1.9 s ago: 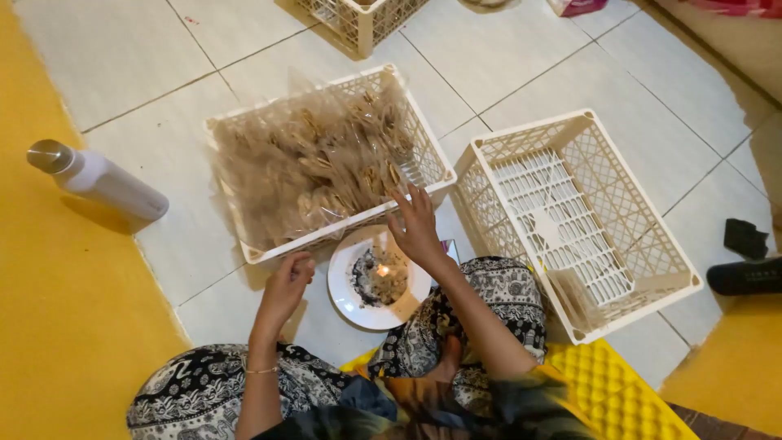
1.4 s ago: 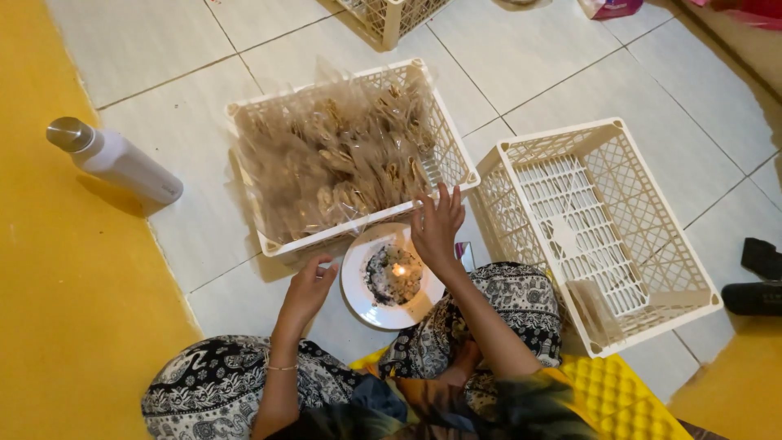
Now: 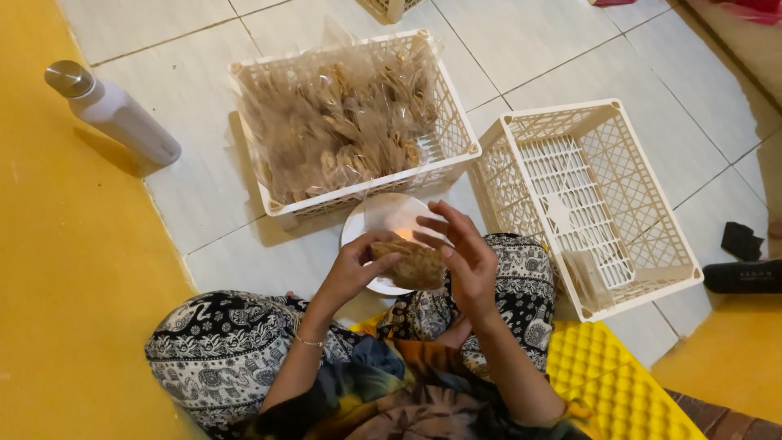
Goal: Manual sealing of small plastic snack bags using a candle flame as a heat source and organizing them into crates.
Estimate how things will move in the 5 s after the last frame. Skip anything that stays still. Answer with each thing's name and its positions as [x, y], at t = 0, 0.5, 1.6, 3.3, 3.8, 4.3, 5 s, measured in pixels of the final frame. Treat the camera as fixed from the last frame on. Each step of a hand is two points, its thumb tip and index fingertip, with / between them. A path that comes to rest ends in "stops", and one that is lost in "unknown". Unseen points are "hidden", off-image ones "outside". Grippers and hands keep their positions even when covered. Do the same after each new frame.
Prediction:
small clear plastic bag of brown snacks: [408, 260] [412, 271] [437, 308] [456, 325] [455, 327] [462, 336] [481, 347]
left hand: [399, 258]/[395, 236] [409, 257]/[409, 236] [433, 288]/[438, 286] [437, 315]/[439, 309] [436, 310]/[440, 311] [441, 324]/[442, 319] [450, 330]/[453, 329]
right hand: [441, 248]/[440, 205] [417, 285]/[416, 256] [467, 296]/[454, 286] unknown

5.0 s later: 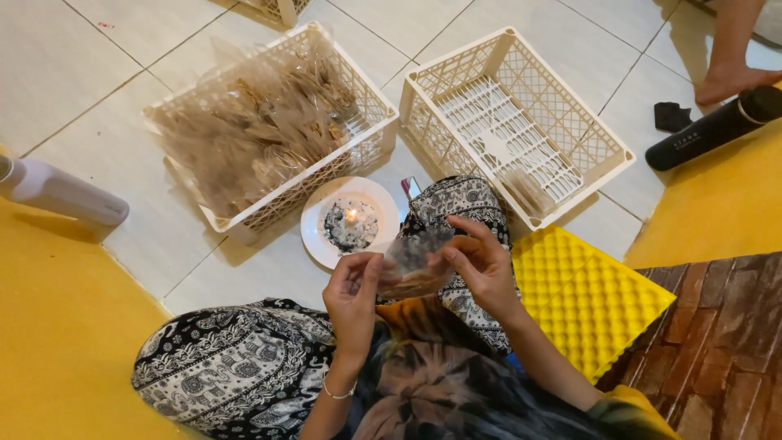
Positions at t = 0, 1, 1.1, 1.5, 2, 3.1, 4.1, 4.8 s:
small clear plastic bag of brown snacks: [414, 265] [431, 236] [432, 236] [433, 248] [426, 249] [430, 264] [418, 269] [416, 269]
left hand: [380, 258]/[385, 257] [403, 225]/[398, 210] [405, 224]/[404, 214] [419, 239]/[414, 227] [404, 248]/[406, 230] [407, 266]/[408, 250] [391, 264]/[397, 258] [388, 265]/[391, 255]
right hand: [448, 251]/[449, 215] [473, 223]/[459, 215] [477, 223]/[460, 220] [471, 230]/[461, 225] [469, 234]/[460, 217] [474, 242]/[456, 235] [458, 244]/[454, 227] [446, 252]/[442, 238]

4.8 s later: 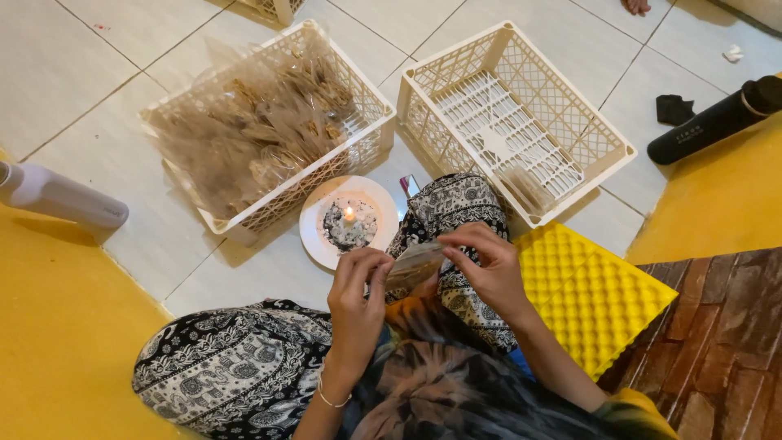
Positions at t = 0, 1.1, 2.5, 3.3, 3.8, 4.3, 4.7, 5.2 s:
small clear plastic bag of brown snacks: [413, 269] [430, 281] [443, 258] [448, 257] [448, 258] [451, 255] [443, 253] [444, 259]
left hand: [385, 265]/[388, 255] [422, 273]/[418, 275] [438, 237]/[441, 242] [438, 243]/[438, 245] [438, 244]/[434, 246] [443, 240]/[440, 240] [432, 237]/[439, 244] [442, 242]/[440, 247]
right hand: [443, 251]/[439, 238] [435, 267]/[426, 268] [456, 236]/[445, 228] [459, 239]/[453, 235] [462, 240]/[453, 233] [458, 241]/[452, 233] [479, 218]/[455, 220] [452, 240]/[446, 235]

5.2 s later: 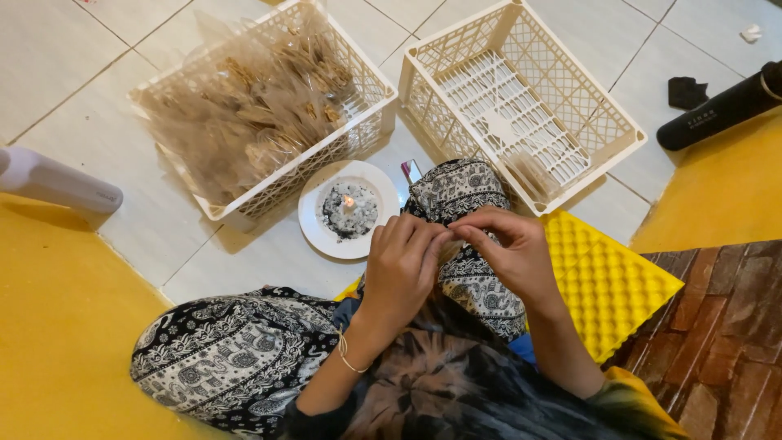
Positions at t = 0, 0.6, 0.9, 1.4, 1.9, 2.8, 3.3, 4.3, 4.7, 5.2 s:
small clear plastic bag of brown snacks: [448, 249] [450, 254] [453, 253] [451, 260] [451, 246] [454, 242] [456, 234] [458, 243] [458, 245] [450, 249]
left hand: [446, 232]/[444, 237] [444, 240]/[441, 244] [444, 248]/[440, 254] [452, 253]/[445, 255] [445, 232]/[443, 233] [428, 227]/[430, 226] [422, 219]/[423, 225] [453, 229]/[447, 223] [447, 233]/[442, 238] [429, 237]/[429, 247]
right hand: [457, 230]/[451, 225] [462, 228]/[455, 233] [489, 231]/[463, 240] [459, 247]/[449, 260] [472, 221]/[464, 238] [491, 214]/[480, 229] [496, 209]/[485, 225] [470, 218]/[461, 233] [475, 220]/[469, 236] [473, 221]/[472, 242]

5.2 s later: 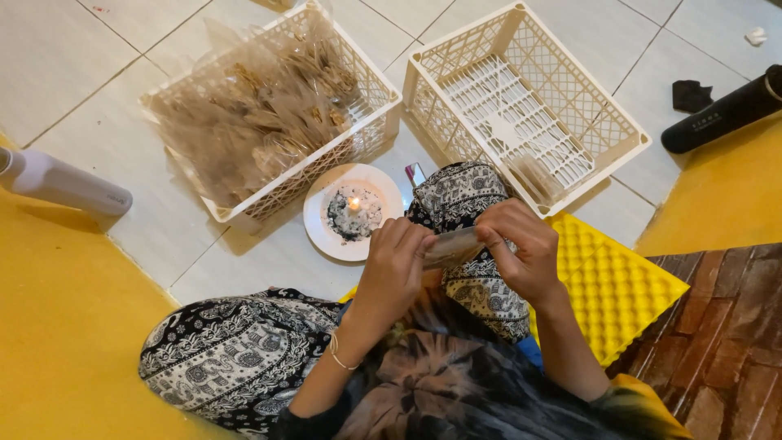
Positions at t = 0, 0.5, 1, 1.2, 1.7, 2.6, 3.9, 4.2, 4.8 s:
small clear plastic bag of brown snacks: [453, 249] [447, 250] [440, 254] [435, 256] [451, 256] [434, 263] [445, 244] [443, 251] [446, 252]
left hand: [432, 238]/[432, 247] [420, 239]/[417, 246] [390, 230]/[384, 248] [388, 228]/[391, 229] [445, 240]/[441, 245] [437, 237]/[444, 253] [432, 232]/[434, 234] [435, 236]/[436, 239] [433, 239]/[433, 242]
right hand: [476, 222]/[475, 242] [480, 220]/[477, 239] [471, 226]/[465, 244] [464, 228]/[458, 245] [456, 236]/[451, 252] [451, 255]/[442, 236] [472, 213]/[451, 207] [454, 234]/[441, 225] [454, 236]/[446, 226]

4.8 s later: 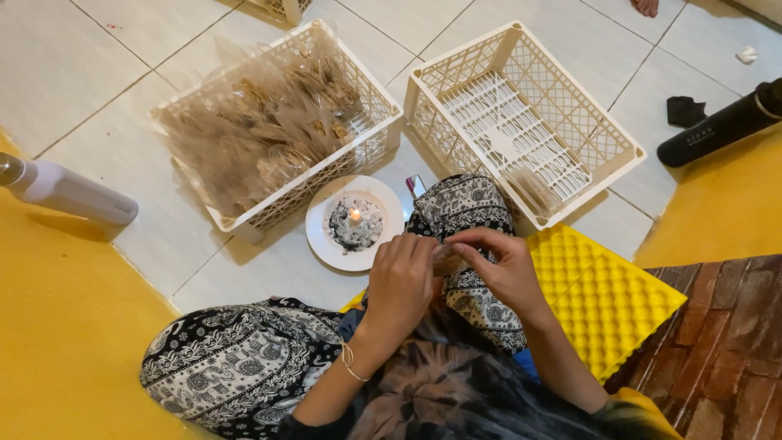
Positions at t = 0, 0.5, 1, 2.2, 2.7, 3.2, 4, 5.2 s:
small clear plastic bag of brown snacks: [446, 260] [452, 260] [437, 266] [370, 288] [358, 282] [347, 276] [392, 289] hidden
left hand: [433, 248]/[433, 251] [441, 251]/[438, 255] [430, 259]/[428, 259] [336, 282]/[344, 280] [307, 277]/[326, 278] [306, 277]/[278, 268] [380, 279]/[380, 284] [438, 306]/[440, 309]
right hand: [454, 245]/[446, 235] [461, 238]/[453, 236] [455, 249]/[440, 239] [396, 251]/[385, 256] [383, 241]/[374, 242] [376, 245]/[367, 246] [384, 279]/[378, 275] [435, 296]/[437, 314]

